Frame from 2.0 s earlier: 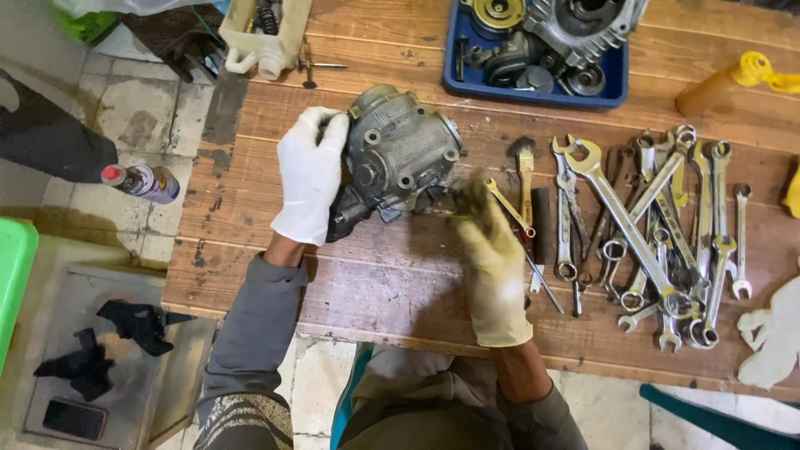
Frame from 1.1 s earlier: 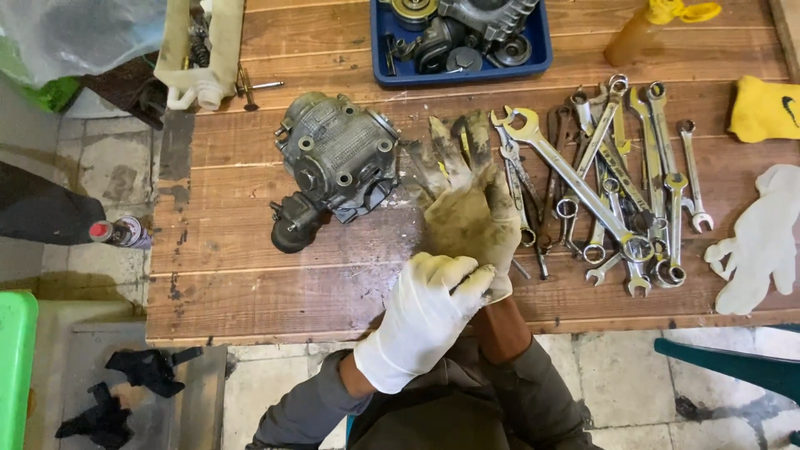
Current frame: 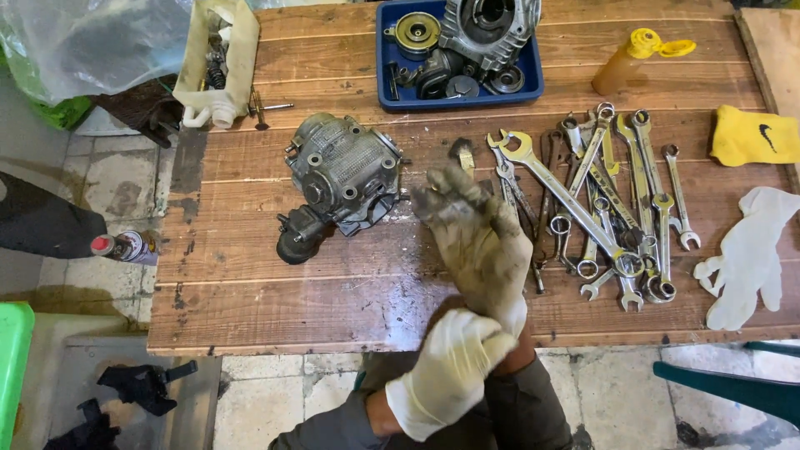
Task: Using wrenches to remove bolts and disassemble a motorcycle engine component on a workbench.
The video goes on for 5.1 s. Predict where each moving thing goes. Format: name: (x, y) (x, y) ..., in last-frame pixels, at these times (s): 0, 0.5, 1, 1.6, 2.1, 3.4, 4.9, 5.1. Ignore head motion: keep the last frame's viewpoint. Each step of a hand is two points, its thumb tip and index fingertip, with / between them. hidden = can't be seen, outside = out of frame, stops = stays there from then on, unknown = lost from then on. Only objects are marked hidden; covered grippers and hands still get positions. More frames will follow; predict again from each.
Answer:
left hand: (501, 340)/(507, 338) (424, 267)/(431, 246) (429, 226)/(433, 204) (451, 251)/(455, 240) (517, 328)/(495, 290) (492, 303)/(506, 297) (413, 279)/(427, 273) (355, 238)/(360, 218)
right hand: (499, 197)/(454, 169) (525, 214)/(466, 186) (518, 238)/(447, 200) (516, 253)/(451, 191) (540, 186)/(527, 133) (599, 248)/(541, 174) (482, 274)/(453, 270) (432, 263)/(421, 241)

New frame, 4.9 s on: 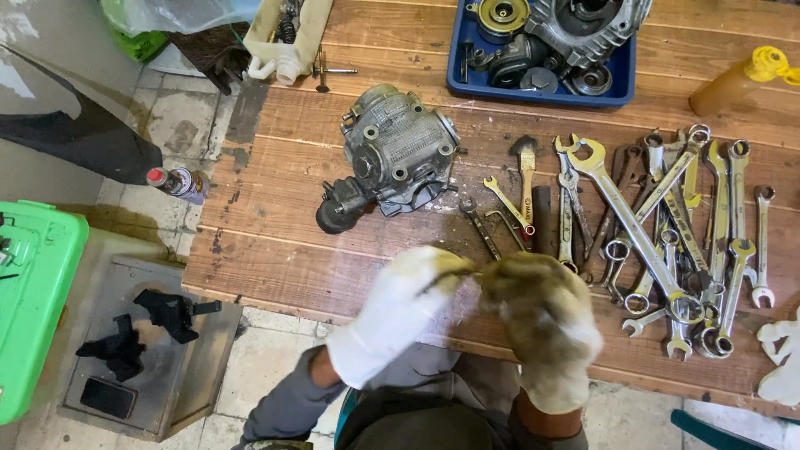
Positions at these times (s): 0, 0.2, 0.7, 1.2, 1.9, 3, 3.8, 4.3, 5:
grey metal engine cylinder head: (398, 150) (398, 150) (400, 145) (403, 146) (385, 138) (384, 138) (378, 125) (381, 135) (413, 163)
left hand: (455, 273)/(470, 269) (405, 219)/(414, 199) (422, 186)/(390, 103) (417, 175)/(389, 93) (381, 140)/(361, 76) (380, 134)/(359, 72) (366, 104)/(347, 63) (372, 116)/(351, 67) (413, 143)/(391, 108)
right hand: (537, 287)/(506, 276) (477, 260)/(470, 235) (430, 272)/(436, 246) (418, 272)/(424, 248) (421, 277)/(422, 252) (427, 246)/(430, 215) (397, 142)/(387, 154) (396, 157)/(389, 160) (424, 189)/(425, 212)

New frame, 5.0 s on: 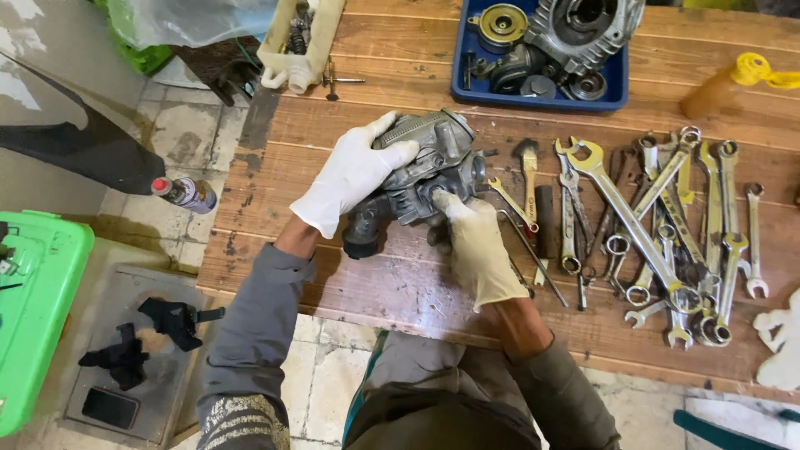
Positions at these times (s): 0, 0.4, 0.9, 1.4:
grey metal engine cylinder head: (419, 169) (429, 184) (424, 176) (429, 175)
left hand: (420, 149)/(397, 117) (432, 146)/(414, 131) (436, 140)/(418, 133) (421, 138)/(408, 116)
right hand: (431, 192)/(432, 214) (445, 198)/(451, 236) (445, 186)/(447, 228) (462, 235)/(442, 237)

